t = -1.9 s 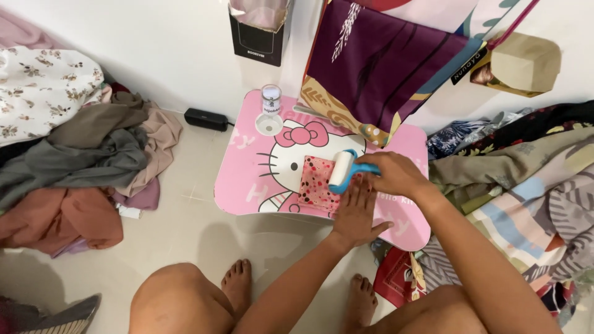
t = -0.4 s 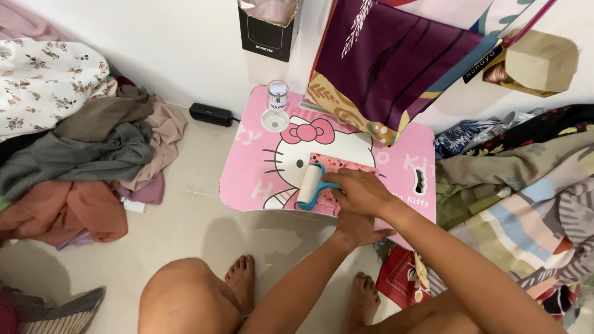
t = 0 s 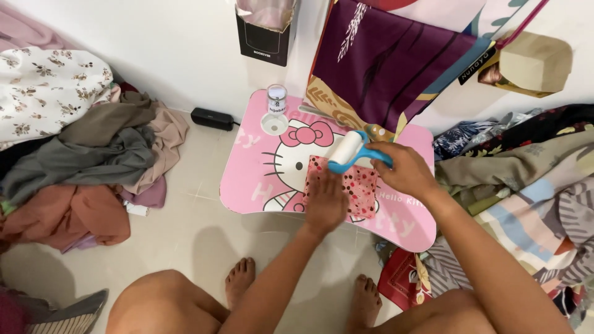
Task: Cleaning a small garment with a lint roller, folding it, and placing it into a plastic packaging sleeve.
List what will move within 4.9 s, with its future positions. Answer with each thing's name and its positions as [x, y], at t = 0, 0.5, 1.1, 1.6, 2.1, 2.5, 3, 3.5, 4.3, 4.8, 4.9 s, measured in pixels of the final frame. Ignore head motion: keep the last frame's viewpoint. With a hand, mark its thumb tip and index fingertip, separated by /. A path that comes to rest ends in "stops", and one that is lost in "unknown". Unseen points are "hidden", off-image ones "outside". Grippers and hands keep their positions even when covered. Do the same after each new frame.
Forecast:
blue lint roller: [358, 152] [370, 169] [367, 178] [382, 199] [453, 165] [565, 87] [550, 93] stops
left hand: [346, 192]/[343, 168] [329, 183]/[323, 164] [329, 182]/[323, 162] [327, 181]/[321, 162] [330, 190]/[322, 166] [324, 190]/[317, 168] [330, 193]/[318, 165] [309, 158]/[300, 148] [274, 95]/[274, 96] stops
right hand: [378, 166]/[367, 150] [387, 176]/[376, 166] [384, 185]/[372, 173] [402, 206]/[390, 195] [474, 188]/[469, 163] [545, 122]/[576, 96] [562, 135]/outside [452, 194]/[448, 213] [399, 200]/[398, 200] [401, 198]/[392, 190] [401, 197]/[391, 190]

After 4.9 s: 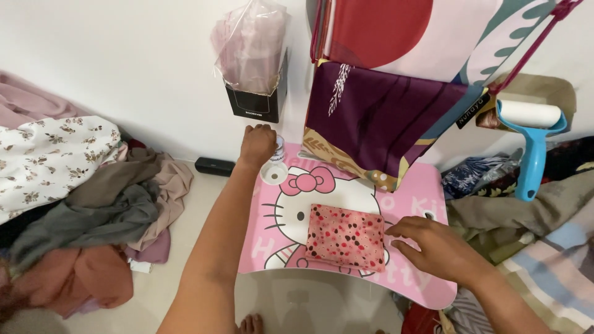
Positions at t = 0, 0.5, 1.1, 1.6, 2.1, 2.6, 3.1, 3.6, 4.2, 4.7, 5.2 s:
pink polka-dot garment: [346, 237] [346, 237] [346, 237] [346, 237] [346, 237] [346, 237] [346, 237] [346, 237] [346, 237] [346, 237] [351, 250]
white hijabku label: hidden hidden hidden [292, 149] [361, 202] [356, 222] [352, 226] [353, 227] [354, 236] stops
left hand: [272, 141]/[269, 141] [263, 142]/[267, 137] [269, 137]/[269, 137] [291, 150]/[289, 147] [360, 210]/[354, 206] [324, 231]/[330, 215] [337, 245]/[344, 228] [341, 265]/[342, 234] [313, 270]/[331, 241] [319, 267]/[334, 253] [320, 267]/[334, 254]
right hand: [400, 244]/[390, 236] [402, 247]/[391, 238] [399, 246]/[391, 239] [387, 236]/[383, 229] [364, 196]/[363, 192] [365, 213]/[358, 211] [358, 223]/[354, 217] [361, 237]/[357, 225] [366, 281]/[361, 250] [368, 275]/[363, 260] [368, 272]/[359, 251]

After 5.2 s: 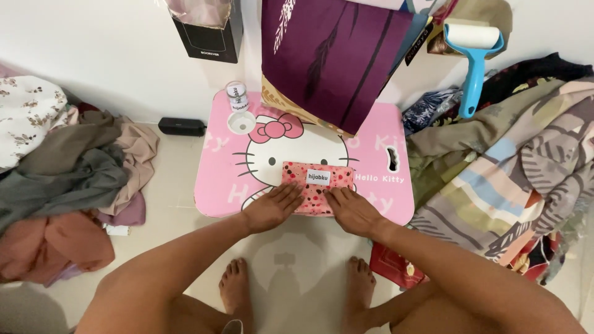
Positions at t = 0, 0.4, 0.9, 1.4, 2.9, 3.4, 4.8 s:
pink polka-dot garment: [316, 188] [317, 185] [316, 180] [317, 176] [302, 184] [306, 184] [353, 169]
left hand: [290, 210]/[302, 197] [286, 205]/[295, 193] [290, 185]/[294, 169] [286, 173]/[287, 164] [287, 162]/[286, 150] [290, 161]/[287, 157] [221, 24]/[221, 25]
right hand: [336, 210]/[326, 192] [345, 207]/[337, 198] [350, 195]/[341, 178] [349, 178]/[340, 162] [310, 195]/[300, 181] [308, 195]/[296, 173] [353, 169]/[343, 126]

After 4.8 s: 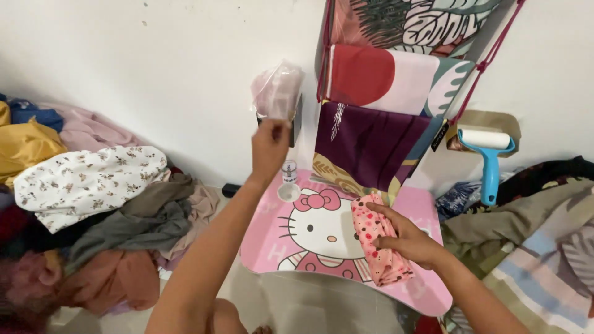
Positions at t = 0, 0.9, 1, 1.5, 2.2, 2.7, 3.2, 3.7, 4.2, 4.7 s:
pink polka-dot garment: [380, 238] [402, 227] [408, 226] [406, 239] [392, 237] [395, 214] [400, 203] [390, 212] [395, 205] [389, 230]
clear plastic sleeve: [278, 93] [309, 104] [316, 144] [320, 227] [329, 234] [336, 214] [346, 207] [340, 220] [341, 223] [343, 216]
left hand: [289, 126]/[288, 127] [336, 140]/[331, 133] [344, 185]/[344, 171] [327, 266]/[326, 255] [300, 222]/[301, 217] [319, 196]/[321, 184] [344, 196]/[345, 181] [347, 207]/[345, 186] [339, 210]/[335, 187] [337, 213]/[339, 184]
right hand: [382, 242]/[374, 203] [401, 229]/[402, 194] [403, 230]/[406, 195] [401, 244]/[401, 209] [389, 242]/[387, 209] [394, 220]/[400, 176] [400, 207]/[414, 166] [389, 219]/[404, 177] [391, 210]/[407, 171] [388, 242]/[382, 194]

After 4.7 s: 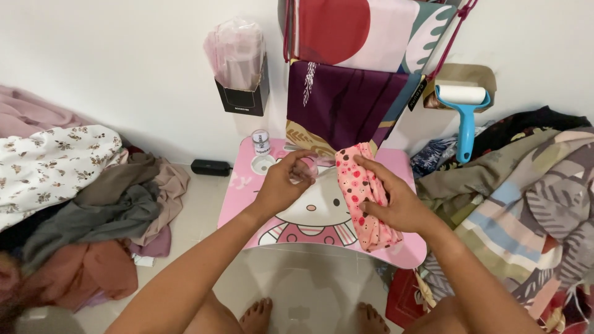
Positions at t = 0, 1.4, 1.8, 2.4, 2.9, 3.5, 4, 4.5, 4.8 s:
pink polka-dot garment: [366, 197] [357, 208] [354, 212] [359, 210] [362, 203] [347, 212] [336, 190] [335, 177] [334, 184]
clear plastic sleeve: [318, 186] [312, 180] [316, 178] [319, 176] [317, 169] [310, 157] [303, 152] [313, 157] [313, 162]
left hand: [312, 182]/[312, 152] [317, 193]/[331, 169] [316, 192]/[335, 169] [322, 190]/[345, 180] [286, 160]/[267, 177] [327, 176]/[323, 175] [319, 166]/[307, 159] [323, 166]/[330, 172] [297, 148]/[313, 147]
right hand: [364, 208]/[357, 159] [356, 205]/[339, 172] [351, 204]/[342, 171] [355, 208]/[349, 163] [363, 204]/[357, 166] [351, 219]/[348, 167] [357, 207]/[354, 176] [354, 198]/[350, 170] [355, 204]/[353, 179]

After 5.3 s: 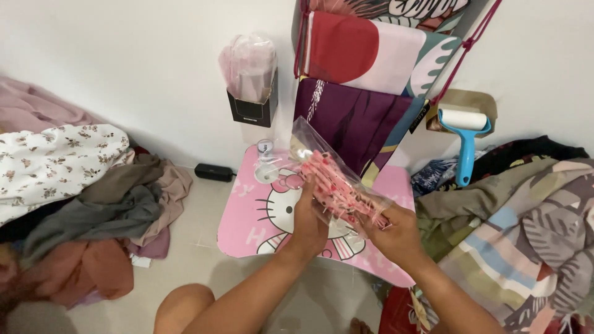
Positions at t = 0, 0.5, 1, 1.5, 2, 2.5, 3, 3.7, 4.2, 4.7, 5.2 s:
pink polka-dot garment: [342, 190] [338, 191] [327, 188] [321, 181] [322, 173] [314, 182] [308, 185] [311, 187] stops
clear plastic sleeve: [329, 179] [328, 182] [325, 182] [321, 176] [328, 167] [323, 184] [320, 188] [327, 194] [329, 196] stops
left hand: [309, 166]/[321, 169] [306, 174]/[319, 167] [311, 161]/[317, 170] [319, 155]/[307, 161] [319, 167]/[320, 160] [319, 166]/[308, 179] [308, 175]/[303, 176] [283, 177]/[304, 168] [273, 184]/[295, 169] [284, 183]/[304, 168] [273, 190]/[301, 173]
right hand: [359, 214]/[357, 200] [360, 219]/[364, 206] [347, 212]/[349, 210] [356, 207]/[350, 200] [362, 205]/[363, 210] [342, 212]/[346, 218] [348, 221]/[340, 214] [347, 223]/[345, 225] [348, 231]/[348, 227] [347, 216]/[350, 215] [354, 225]/[355, 224]

